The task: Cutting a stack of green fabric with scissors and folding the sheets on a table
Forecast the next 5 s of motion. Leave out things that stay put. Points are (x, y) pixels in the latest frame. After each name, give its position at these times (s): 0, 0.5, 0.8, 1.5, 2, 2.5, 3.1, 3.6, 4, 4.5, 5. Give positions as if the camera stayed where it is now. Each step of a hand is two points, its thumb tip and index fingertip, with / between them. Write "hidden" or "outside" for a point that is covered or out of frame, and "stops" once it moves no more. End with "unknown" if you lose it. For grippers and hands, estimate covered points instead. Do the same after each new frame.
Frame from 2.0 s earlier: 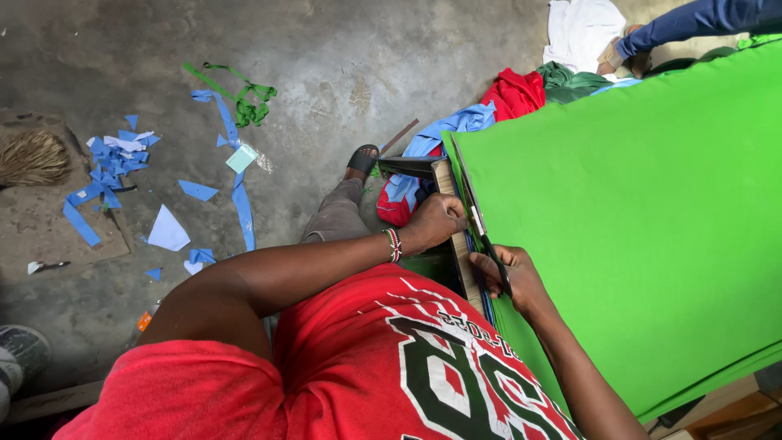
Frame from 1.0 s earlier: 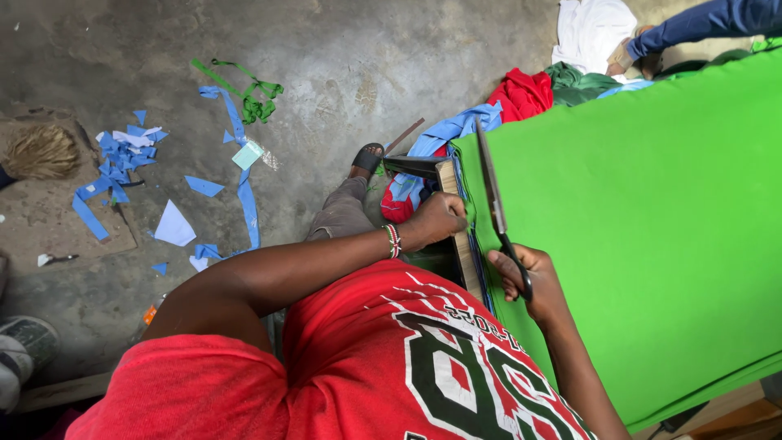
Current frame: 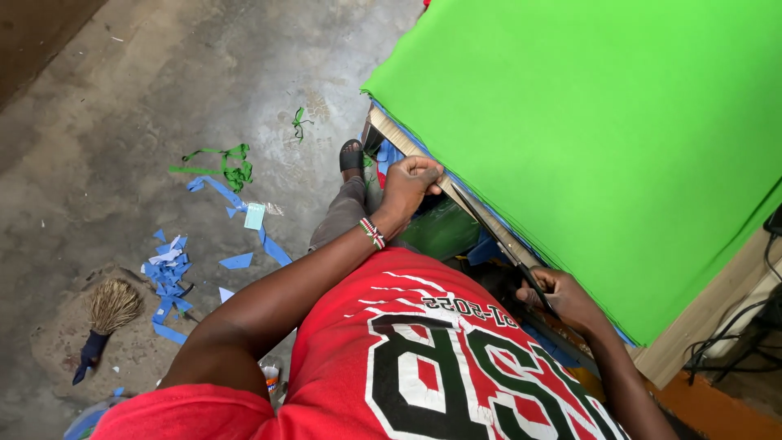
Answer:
black-handled tailor's scissors: (503, 251) (510, 226) (513, 219) (502, 200) (498, 196) (489, 207) (571, 268) (617, 363) (650, 331) (641, 339) (641, 339)
left hand: (440, 169)/(438, 166) (444, 158)/(442, 159) (448, 160)/(445, 160) (452, 166)/(451, 166) (452, 170)/(452, 167) (447, 182)/(444, 181) (489, 208)/(484, 156) (531, 210)/(557, 167) (481, 217)/(494, 184) (401, 147)/(409, 128) (340, 56)/(353, 43)
right hand: (514, 293)/(529, 297) (517, 259)/(536, 265) (534, 256)/(551, 260) (520, 239)/(529, 240) (516, 229)/(532, 235) (505, 240)/(535, 241) (534, 299)/(532, 311) (582, 355)/(575, 377) (612, 349)/(613, 350) (642, 293)/(670, 292) (541, 314)/(527, 314)

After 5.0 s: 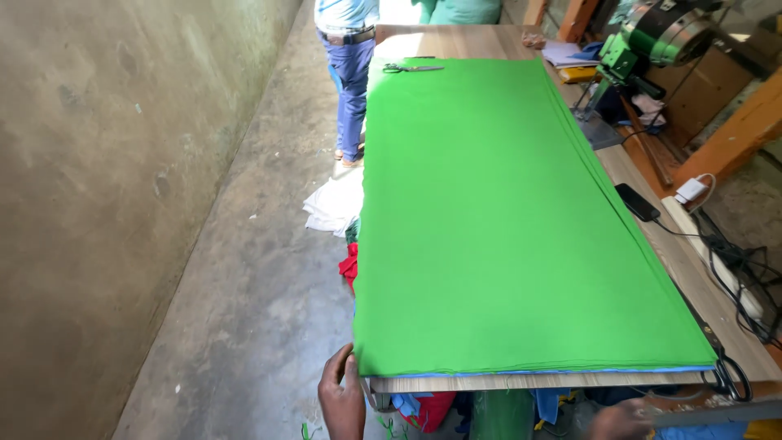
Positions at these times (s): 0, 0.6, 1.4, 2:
left hand: (349, 360)/(350, 346) (360, 341)/(345, 332) (361, 347)/(359, 343) (357, 347)/(352, 343)
right hand: (646, 403)/(639, 414) (466, 436)/(457, 428) (556, 385)/(551, 371) (558, 319)/(567, 293)

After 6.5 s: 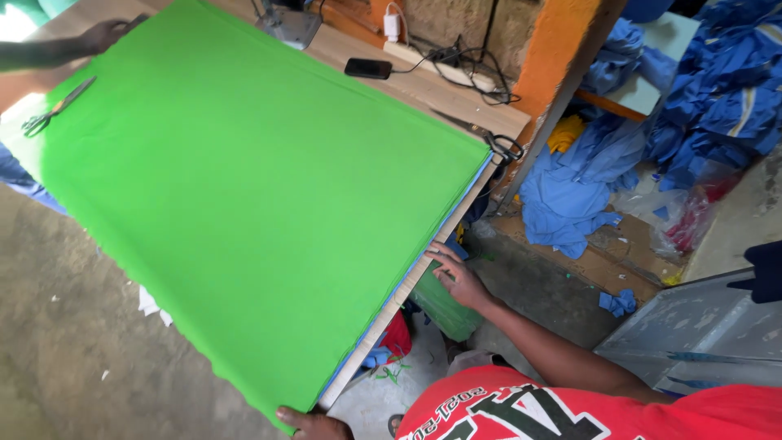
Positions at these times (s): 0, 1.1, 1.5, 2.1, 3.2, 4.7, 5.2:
right hand: (436, 271)/(425, 255) (488, 159)/(487, 155) (491, 149)/(491, 147) (496, 147)/(499, 143) (428, 147)/(430, 131) (428, 254)/(433, 238) (272, 208)/(248, 209)

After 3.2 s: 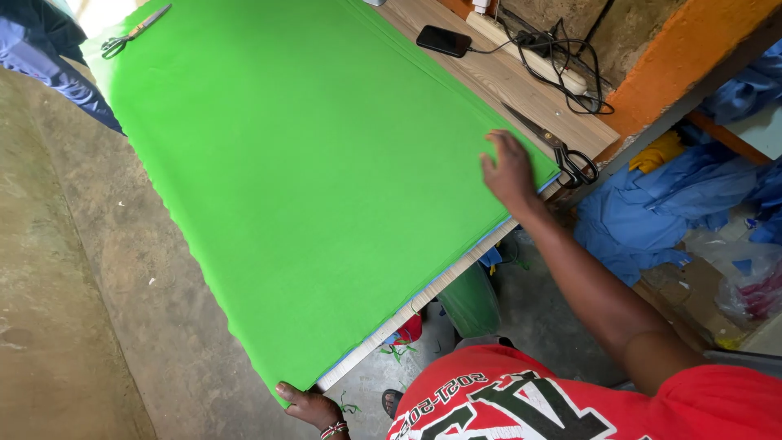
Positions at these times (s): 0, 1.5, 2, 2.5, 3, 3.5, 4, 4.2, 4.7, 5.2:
large green fabric sheet: hidden hidden (153, 267) (184, 403) outside outside outside outside outside outside
left hand: (277, 388)/(286, 371) (289, 387)/(291, 371) (107, 435)/(148, 345) outside outside outside outside outside outside outside
right hand: (482, 155)/(488, 137) (450, 279)/(460, 263) (291, 210)/(275, 194) (293, 382)/(293, 372) outside (414, 384)/(401, 369) outside outside outside outside/(270, 432)

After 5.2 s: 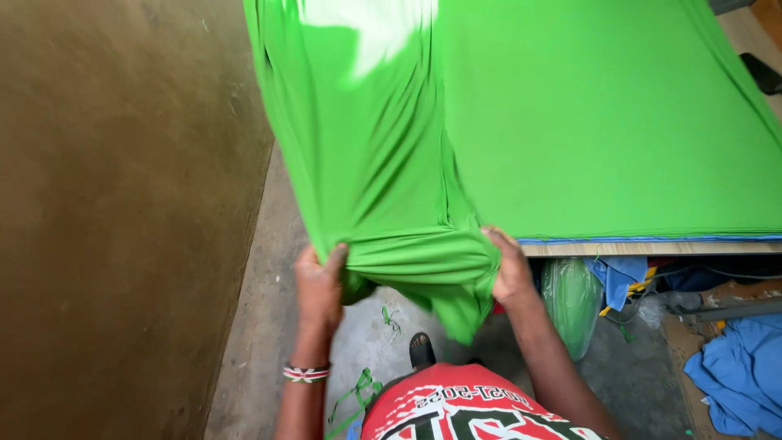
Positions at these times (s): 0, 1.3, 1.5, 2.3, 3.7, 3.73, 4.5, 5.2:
large green fabric sheet: (373, 147) (338, 182) (362, 187) (361, 185) (361, 169) (365, 170) (348, 166) (337, 192)
left hand: (346, 241)/(341, 236) (379, 254)/(367, 260) (374, 243)/(370, 240) (337, 251)/(335, 255) (334, 224)/(331, 217) (344, 228)/(341, 220) (362, 243)/(365, 250) (357, 273)/(360, 272)
right hand: (481, 233)/(479, 229) (391, 261)/(392, 262) (400, 258)/(400, 261) (416, 288)/(415, 271) (420, 258)/(422, 250) (413, 257)/(415, 248) (369, 262)/(378, 256) (364, 282)/(360, 275)

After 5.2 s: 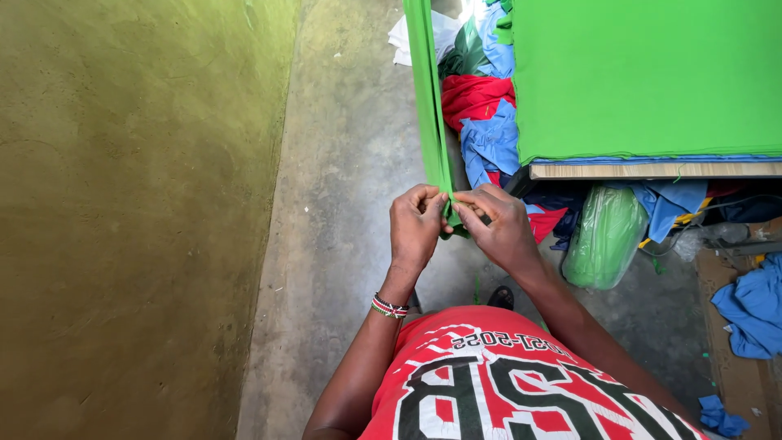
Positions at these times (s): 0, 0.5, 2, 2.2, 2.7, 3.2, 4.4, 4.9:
large green fabric sheet: (428, 104) (424, 121) (228, 96) (228, 89) (293, 72) (492, 30) outside outside
left hand: (444, 195)/(446, 194) (431, 208)/(438, 202) unknown
right hand: (457, 203)/(454, 195) (444, 218)/(440, 216) (424, 225)/(407, 236) (429, 248)/(420, 249) (570, 195)/(568, 199) (747, 118)/(744, 123) outside outside

